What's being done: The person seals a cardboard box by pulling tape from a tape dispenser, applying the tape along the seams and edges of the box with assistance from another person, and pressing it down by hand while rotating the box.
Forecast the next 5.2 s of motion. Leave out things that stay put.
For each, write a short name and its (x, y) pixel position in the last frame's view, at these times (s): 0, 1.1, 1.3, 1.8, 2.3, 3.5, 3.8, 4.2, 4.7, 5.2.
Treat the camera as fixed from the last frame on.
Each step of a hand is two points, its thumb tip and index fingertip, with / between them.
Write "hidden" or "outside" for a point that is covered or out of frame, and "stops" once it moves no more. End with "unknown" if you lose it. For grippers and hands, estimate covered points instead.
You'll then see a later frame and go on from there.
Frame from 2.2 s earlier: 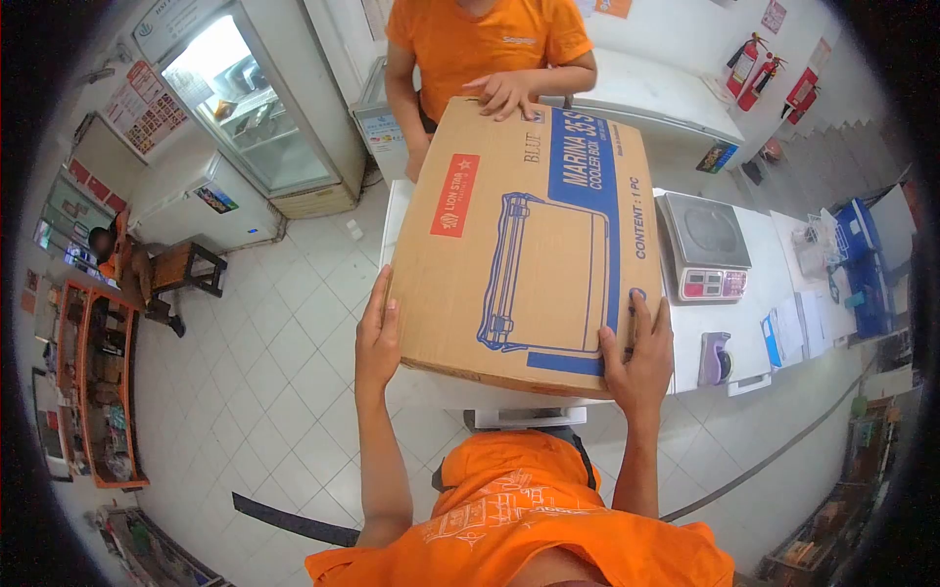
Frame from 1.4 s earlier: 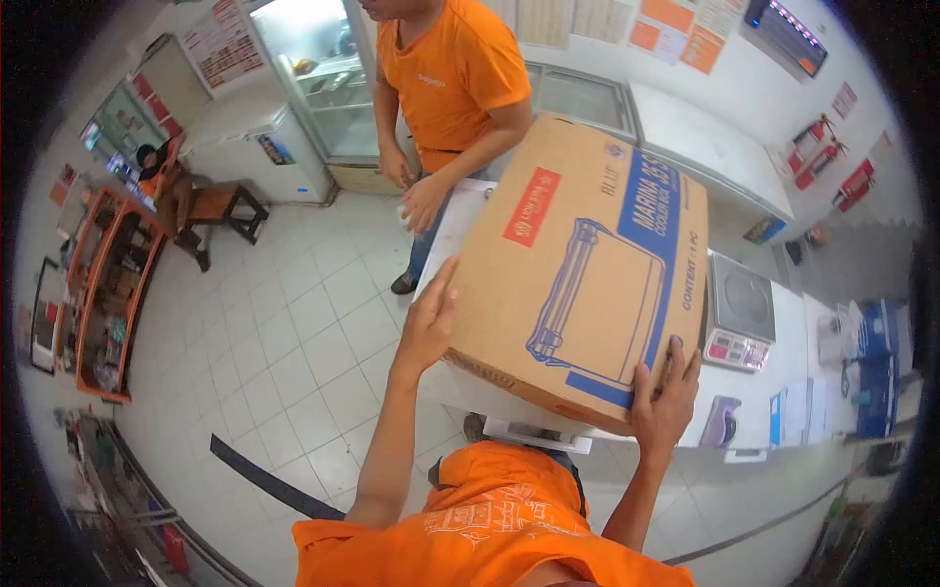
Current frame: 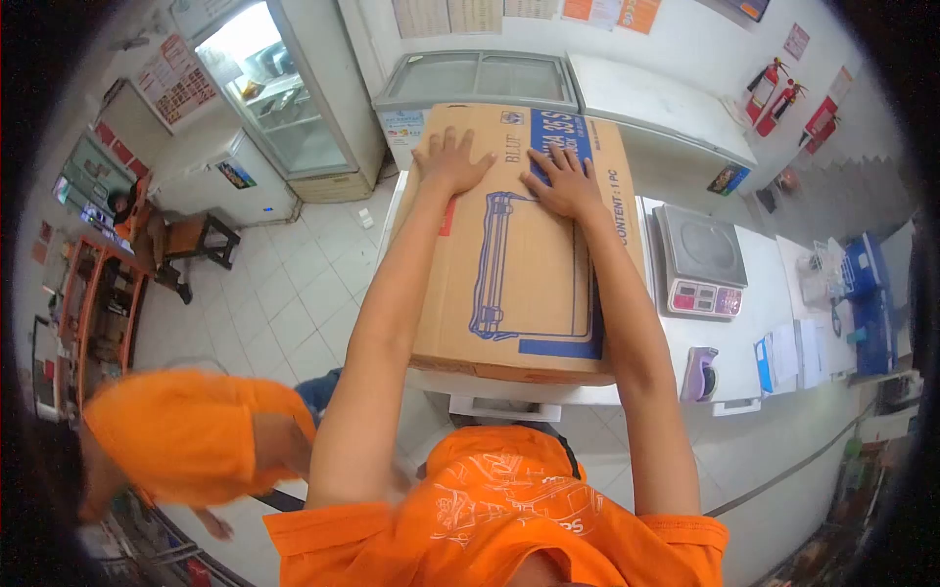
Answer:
left hand: (494, 158)/(467, 130) (464, 109)/(447, 103) (471, 110)/(451, 102) (470, 110)/(453, 101) (478, 110)/(466, 100) (478, 112)/(465, 102) (480, 112)/(461, 99) (469, 112)/(449, 100) (466, 111)/(453, 104) (527, 148)/(537, 143)
right hand: (524, 177)/(536, 149) (541, 154)/(554, 132) stops

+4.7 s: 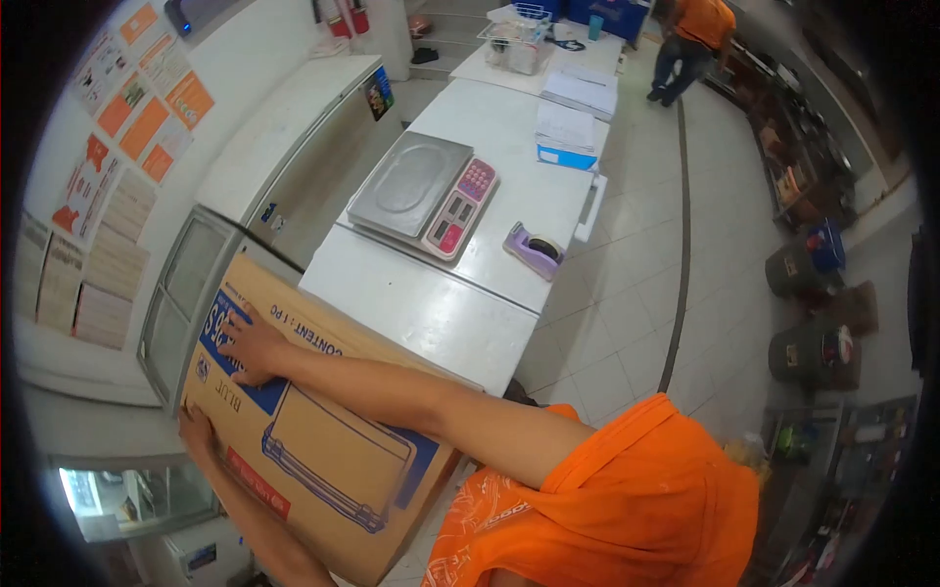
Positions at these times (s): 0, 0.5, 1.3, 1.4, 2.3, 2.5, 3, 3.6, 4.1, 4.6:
left hand: (191, 402)/(184, 403) (225, 405)/(224, 389) outside outside outside (217, 538)/(201, 502) (216, 402)/(187, 396) (221, 404)/(182, 397) (214, 397)/(167, 401) (226, 397)/(184, 390)
right hand: (236, 381)/(222, 349) (236, 379)/(222, 345) (237, 376)/(221, 343) (236, 376)/(222, 345) (237, 377)/(222, 345) (239, 374)/(220, 344) (219, 370)/(194, 342) (195, 383)/(169, 349) (212, 376)/(186, 343) (179, 395)/(140, 356)

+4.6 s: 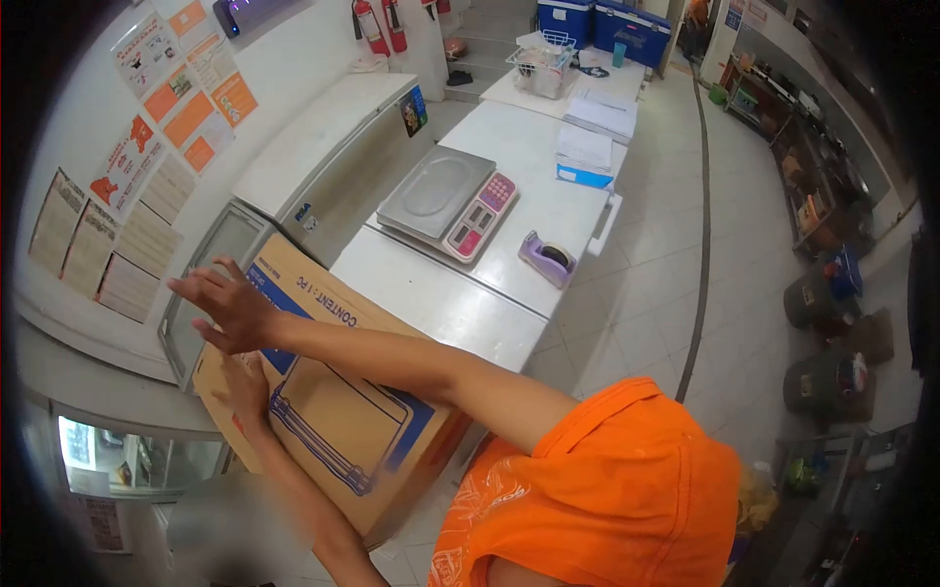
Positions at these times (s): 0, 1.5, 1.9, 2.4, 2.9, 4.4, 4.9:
left hand: (245, 355)/(206, 343) (263, 357)/(233, 333) (266, 359)/(244, 338) (254, 353)/(225, 334) (247, 350)/(226, 336) (248, 348)/(230, 334) (251, 347)/(237, 336)
right hand: (205, 331)/(179, 287) (251, 357)/(243, 332) (238, 354)/(217, 322) (248, 355)/(245, 322) (254, 357)/(237, 328) (260, 350)/(246, 319) (244, 349)/(226, 312)

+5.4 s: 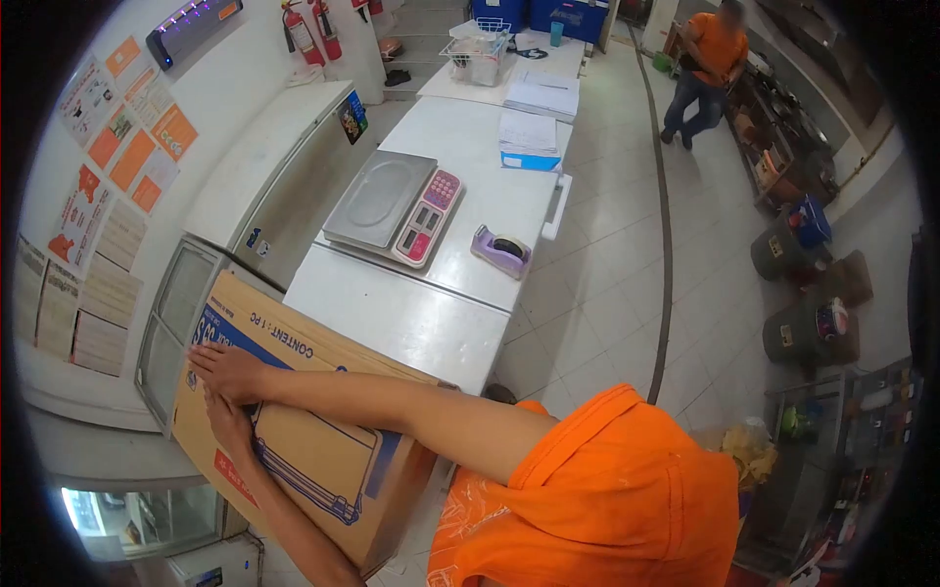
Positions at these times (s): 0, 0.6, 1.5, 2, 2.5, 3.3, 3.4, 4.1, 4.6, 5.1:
left hand: (224, 392)/(209, 379) (201, 391)/(169, 392) (205, 390)/(178, 383) (214, 391)/(187, 382) (221, 390)/(194, 388) (217, 390)/(191, 390) (227, 390)/(201, 384) (212, 390)/(193, 385) (222, 387)/(194, 383) (226, 395)/(214, 390)
right hand: (215, 394)/(196, 362) (230, 394)/(212, 364) (213, 389)/(195, 358) (221, 394)/(203, 372) (230, 399)/(205, 382) (223, 396)/(198, 382) (233, 398)/(207, 384) (220, 392)/(193, 370) (218, 396)/(201, 377) (225, 395)/(218, 381)

